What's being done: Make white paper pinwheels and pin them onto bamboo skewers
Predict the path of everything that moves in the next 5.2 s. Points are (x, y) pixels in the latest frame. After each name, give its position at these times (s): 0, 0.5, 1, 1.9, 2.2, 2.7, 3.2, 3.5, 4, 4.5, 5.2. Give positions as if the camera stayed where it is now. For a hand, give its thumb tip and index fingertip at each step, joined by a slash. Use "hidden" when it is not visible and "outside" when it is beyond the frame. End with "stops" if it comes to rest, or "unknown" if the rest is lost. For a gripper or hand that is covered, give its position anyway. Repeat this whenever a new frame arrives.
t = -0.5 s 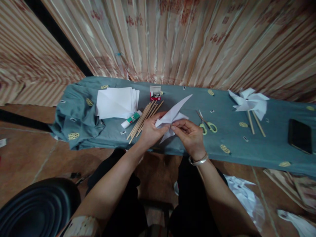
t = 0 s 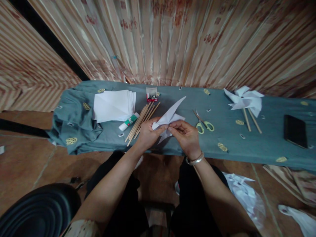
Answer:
white paper pinwheel: (168, 120) (168, 120) (168, 120) (169, 121) (170, 123) (171, 127) stops
left hand: (168, 126)/(167, 123) (169, 126)/(167, 123) (167, 125)/(167, 122) (167, 125)/(167, 121) (167, 127)/(168, 123) (166, 130)/(170, 126) (167, 129)/(170, 125) (164, 131)/(170, 125) (165, 129)/(170, 126) stops
right hand: (169, 128)/(170, 128) (169, 128)/(170, 128) (168, 126)/(175, 123) (168, 126)/(186, 110) (169, 128)/(184, 108) (170, 129)/(175, 114) (171, 129)/(175, 116) (172, 129)/(172, 120) (171, 129)/(171, 121) (171, 130)/(173, 120) (171, 131)/(171, 124)

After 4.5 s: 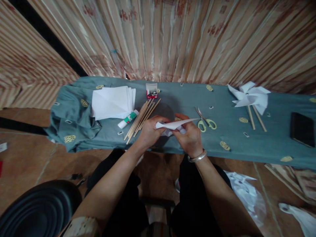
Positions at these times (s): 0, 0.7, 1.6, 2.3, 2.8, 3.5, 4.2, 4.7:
white paper pinwheel: (172, 126) (172, 126) (171, 127) (171, 125) (172, 125) (170, 126) (167, 133) (166, 134)
left hand: (165, 128)/(170, 124) (167, 127)/(170, 125) (164, 127)/(170, 126) (165, 126)/(169, 124) (166, 127)/(169, 123) (169, 129)/(169, 123) (171, 134)/(169, 133) (171, 137)/(170, 134)
right hand: (172, 128)/(174, 117) (172, 129)/(172, 122) (171, 129)/(172, 122) (171, 127)/(171, 122) (171, 127)/(173, 120) (172, 128)/(174, 122) (169, 133)/(172, 125) (167, 133)/(168, 127)

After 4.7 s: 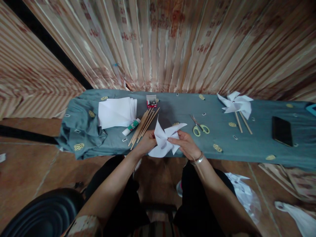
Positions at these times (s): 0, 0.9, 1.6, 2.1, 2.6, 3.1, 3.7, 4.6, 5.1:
white paper pinwheel: (166, 140) (165, 144) (163, 145) (163, 145) (164, 142) (171, 143) (177, 142) (184, 160) (182, 158)
bamboo skewer: hidden hidden hidden hidden hidden hidden (155, 112) (172, 145) (172, 146)
left hand: (171, 142)/(170, 140) (170, 148)/(169, 146) (168, 148)/(166, 145) (167, 146)/(162, 148) (167, 145)/(164, 144) (149, 119)/(153, 117) (155, 115)/(156, 112) (175, 146)/(176, 144) (173, 146)/(174, 144)
right hand: (167, 139)/(167, 134) (166, 144)/(163, 139) (165, 144)/(163, 141) (164, 145)/(162, 141) (165, 141)/(166, 137) (174, 143)/(173, 138) (180, 143)/(179, 139) (187, 153)/(186, 148) (187, 151)/(186, 147)

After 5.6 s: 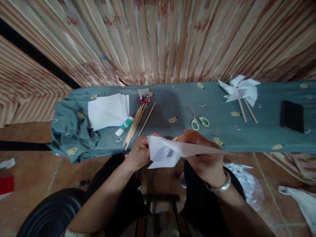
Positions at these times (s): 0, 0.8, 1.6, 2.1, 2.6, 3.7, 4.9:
white paper pinwheel: (169, 150) (169, 137) (166, 142) (161, 145) (159, 144) stops
bamboo skewer: (154, 156) (149, 164) (151, 167) (150, 173) (149, 172) (155, 170) (154, 171)
left hand: (167, 149)/(166, 146) (169, 148)/(168, 143) (166, 153)/(165, 146) (162, 156)/(160, 153) (158, 159)/(157, 158) (160, 158)/(160, 157) (160, 158)/(160, 157)

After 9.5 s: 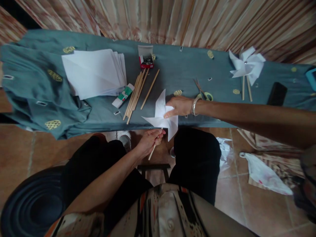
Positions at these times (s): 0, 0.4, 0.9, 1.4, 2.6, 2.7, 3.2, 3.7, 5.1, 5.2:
white paper pinwheel: (163, 117) (162, 116) (164, 106) (163, 74) (174, 58) (175, 59) (172, 54) (173, 53) (176, 60) (179, 61)
bamboo skewer: (156, 142) (156, 143) (157, 135) (157, 111) (169, 93) (170, 94) (167, 91) (169, 90) (170, 97) (171, 98)
metal thumbtack: hidden hidden hidden (163, 74) (174, 58) (175, 59) (172, 54) (173, 53) (177, 60) (179, 62)
left hand: (166, 129)/(165, 134) (167, 128)/(166, 134) (166, 123)/(167, 128) (166, 95)/(165, 100) (175, 94)/(171, 91) (177, 95)/(172, 92) (174, 91)/(170, 89) (173, 95)/(168, 92) (173, 98)/(170, 95) (174, 100)/(171, 97)
right hand: (164, 117)/(168, 115) (164, 117)/(168, 115) (162, 106)/(171, 109) (193, 81)/(185, 90) (173, 103)/(171, 110) (184, 93)/(179, 101) (161, 108)/(161, 115) (173, 96)/(170, 105) (200, 78)/(190, 89) (205, 76)/(199, 81)

